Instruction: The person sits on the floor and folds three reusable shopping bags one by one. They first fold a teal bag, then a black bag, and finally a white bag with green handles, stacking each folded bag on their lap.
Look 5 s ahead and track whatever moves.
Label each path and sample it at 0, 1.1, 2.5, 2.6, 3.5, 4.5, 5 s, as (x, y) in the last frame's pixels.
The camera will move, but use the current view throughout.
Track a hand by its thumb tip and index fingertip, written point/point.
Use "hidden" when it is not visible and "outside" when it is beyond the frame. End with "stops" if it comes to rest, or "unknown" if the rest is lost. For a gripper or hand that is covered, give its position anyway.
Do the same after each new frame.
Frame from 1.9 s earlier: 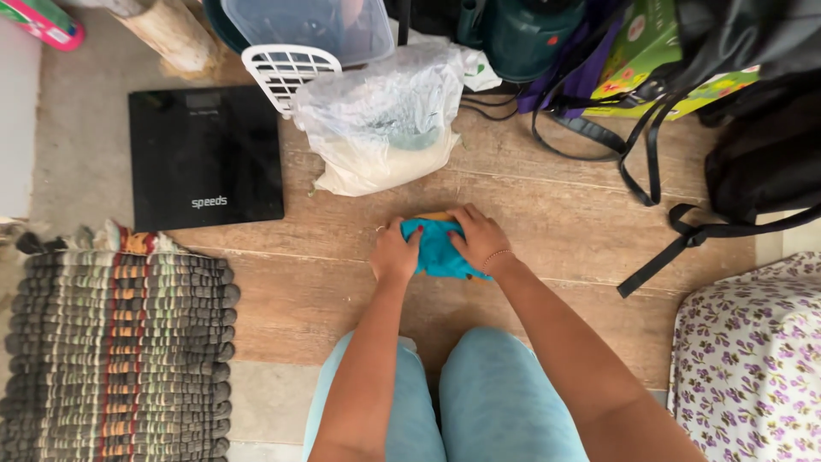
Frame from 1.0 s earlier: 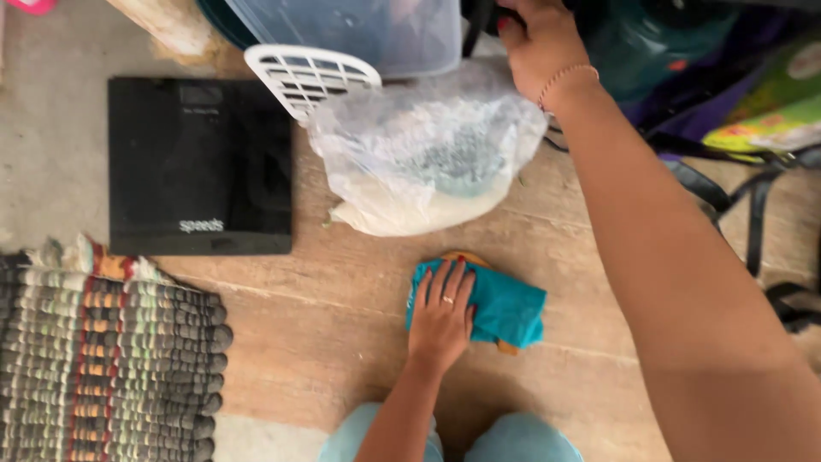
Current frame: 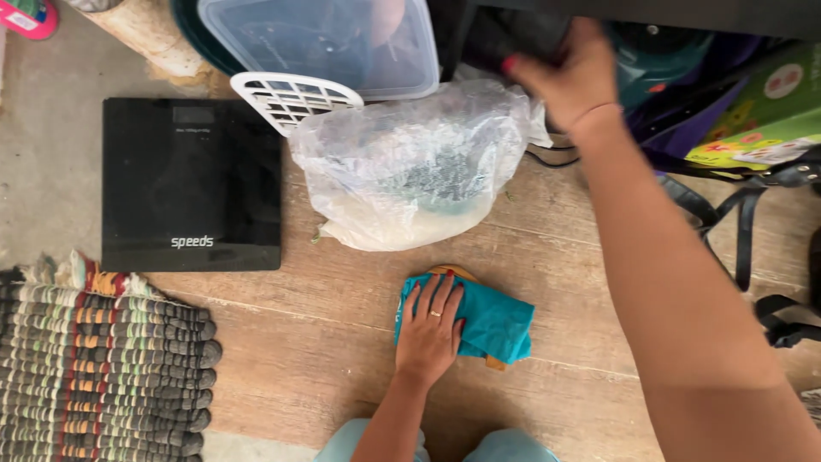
black drawstring bag: (516, 38) hidden (654, 102) (663, 110) outside outside outside
white bag with green handles: (536, 118) (507, 55) (585, 127) (588, 140) (757, 415) outside outside
left hand: (460, 319)/(459, 286) (460, 316)/(458, 284) (457, 316)/(457, 284) (456, 315)/(456, 284) (452, 368)/(453, 334) outside outside
right hand: (515, 65)/(543, 23) (577, 8)/(577, 1) (688, 177)/(648, 177) (687, 187)/(648, 183) outside/(792, 374) outside outside

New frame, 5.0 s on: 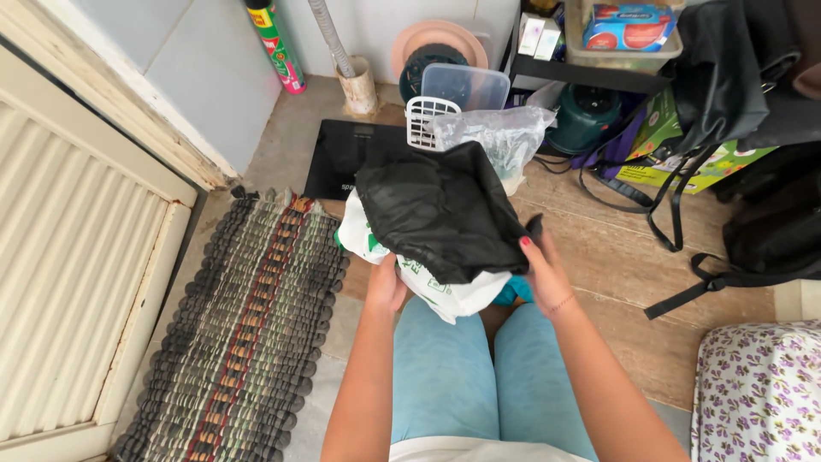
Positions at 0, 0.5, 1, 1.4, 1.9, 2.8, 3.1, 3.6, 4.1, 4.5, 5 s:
black drawstring bag: (439, 212) (464, 249) (504, 260) (513, 272) (495, 216) (474, 299) (491, 288) (480, 298) (481, 301) (480, 305) (491, 321)
white bag with green handles: (417, 269) (352, 286) (295, 336) stops
left hand: (396, 250)/(398, 234) (336, 268)/(341, 260) (363, 277)/(352, 260) (452, 242)/(443, 235) (480, 251)/(470, 234) (430, 277)/(405, 253) (394, 283)/(384, 280) (406, 299)/(400, 290) (404, 303)/(400, 290) (413, 312)/(407, 295) (467, 384)/(469, 361)
right hand: (522, 245)/(527, 224) (566, 248)/(542, 242) (582, 268)/(553, 261) (607, 274)/(579, 267) (614, 264)/(615, 246) (520, 334)/(529, 316) (610, 316)/(599, 317) (569, 307)/(572, 294) (518, 339)/(515, 324) (522, 357)/(520, 336) (499, 275)/(513, 251)

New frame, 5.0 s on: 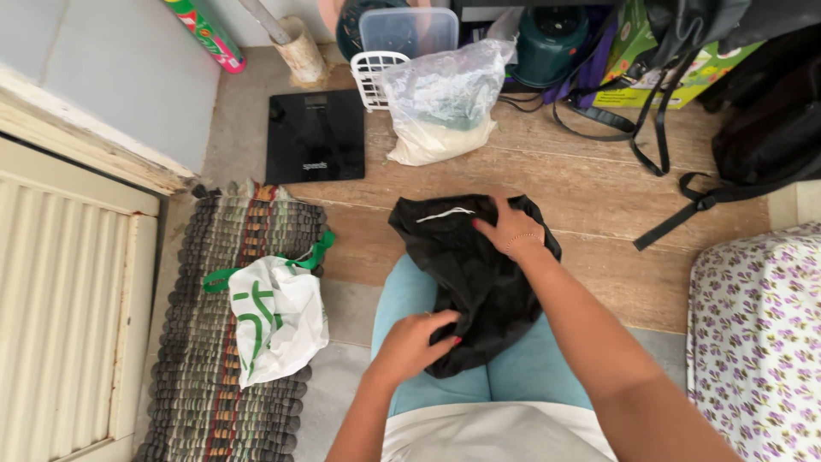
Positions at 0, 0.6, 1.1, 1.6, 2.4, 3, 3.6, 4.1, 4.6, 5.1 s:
black drawstring bag: (475, 276) (476, 202) (465, 285) (468, 295) (466, 306) (474, 308) (486, 173) (471, 284) (471, 303) (465, 294)
left hand: (454, 342)/(454, 319) (294, 281)/(283, 281) (376, 339)/(353, 338) (346, 333)/(357, 326) (354, 281)/(356, 283) (361, 285)/(370, 287) (294, 215)/(298, 195) (335, 306)/(343, 314) (329, 303)/(340, 311) (344, 262)/(342, 268)
right hand: (480, 227)/(491, 200) (678, 181)/(671, 178) (606, 318)/(605, 319) (646, 344)/(639, 338) (584, 266)/(590, 272) (560, 272)/(555, 274) (706, 191)/(688, 175) (607, 301)/(603, 309) (612, 275)/(596, 282) (577, 238)/(589, 245)

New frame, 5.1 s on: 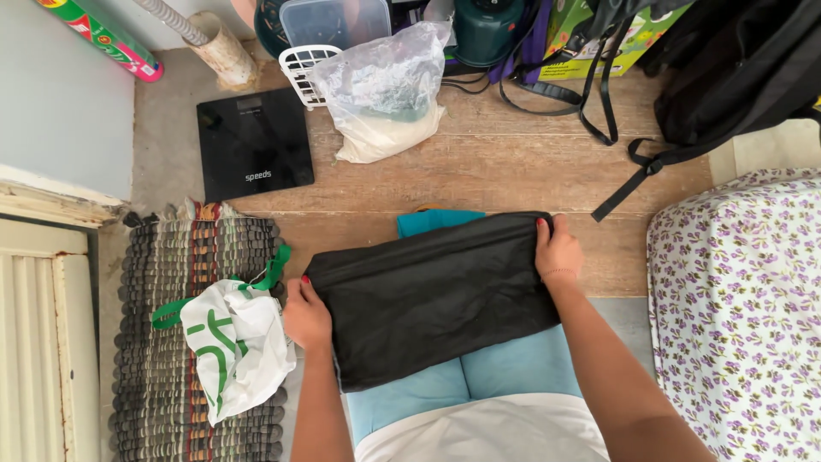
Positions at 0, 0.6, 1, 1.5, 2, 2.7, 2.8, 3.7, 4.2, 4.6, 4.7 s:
black drawstring bag: (436, 295) (442, 297) (458, 311) (462, 319) (454, 320) (437, 321) (441, 318) (443, 299) (435, 299) (452, 302) (452, 299)
left hand: (306, 281)/(305, 287) (328, 305)/(339, 310) (336, 331)/(333, 330) (312, 333)/(315, 332) (331, 354)/(333, 333) (491, 303)/(491, 270) (501, 318)/(502, 282) (512, 303)/(505, 278) (494, 338)/(496, 326) (473, 315)/(465, 300) (473, 313)/(465, 297)
right hand: (540, 223)/(552, 227) (538, 258)/(530, 254) (564, 271)/(560, 269) (598, 261)/(581, 258) (568, 292)/(563, 275) (547, 289)/(548, 283) (560, 290)/(562, 287) (520, 263)/(514, 233) (486, 305)/(471, 282) (499, 288)/(512, 266) (507, 283)/(519, 272)

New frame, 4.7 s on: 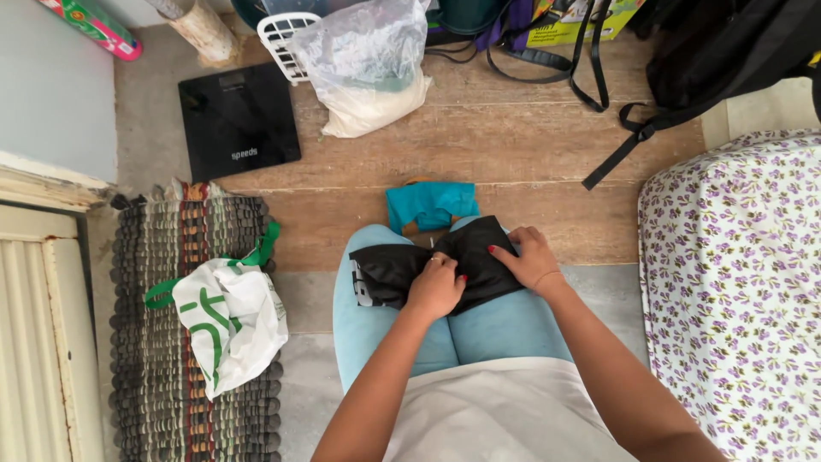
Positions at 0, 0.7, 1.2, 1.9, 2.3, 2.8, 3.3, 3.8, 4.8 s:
black drawstring bag: (443, 267) (481, 250) (483, 259) (452, 148) (430, 182) (428, 184) (431, 187) (428, 198) (451, 191)
white bag with green handles: (231, 323) (231, 323) (231, 323) (231, 323) (231, 323) (231, 323) (231, 323) (231, 323) (376, 231)
left hand: (464, 280)/(456, 265) (463, 225)/(470, 236) (464, 245)/(441, 230) (393, 202)/(377, 186) (404, 193)/(394, 178) (425, 218)/(430, 206) (429, 222)/(436, 217) (309, 235)/(296, 225) (446, 283)/(436, 260)
right hand: (497, 249)/(509, 238) (482, 265)/(472, 238) (498, 248)/(510, 226) (466, 127)/(443, 80) (422, 171)/(403, 153) (446, 193)/(423, 175) (460, 195)/(428, 188) (457, 201)/(439, 195) (426, 236)/(422, 208)

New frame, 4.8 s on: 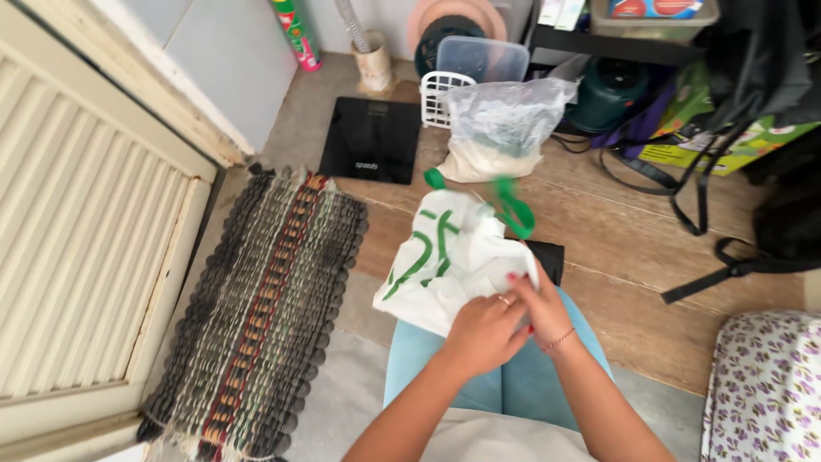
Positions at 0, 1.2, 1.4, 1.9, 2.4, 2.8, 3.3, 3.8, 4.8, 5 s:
white bag with green handles: (452, 263) (464, 307) (452, 292) (485, 249) (482, 251) (468, 255) (466, 234) (468, 222) (462, 283) (464, 283)
left hand: (528, 331)/(526, 306) (389, 261)/(399, 258) (373, 243)/(378, 239) (422, 274)/(410, 266) (405, 254)/(405, 256) (382, 253)/(387, 264) (407, 257)/(406, 263) (379, 229)/(383, 224) (401, 338)/(406, 323) (391, 330)/(394, 312)
right hand: (516, 282)/(517, 256) (493, 250)/(492, 237) (488, 237)/(482, 234) (542, 211)/(527, 204) (562, 249)/(554, 240) (578, 250)/(565, 246) (519, 262)/(534, 224) (563, 243)/(573, 223) (569, 294)/(558, 290) (585, 298)/(559, 294)

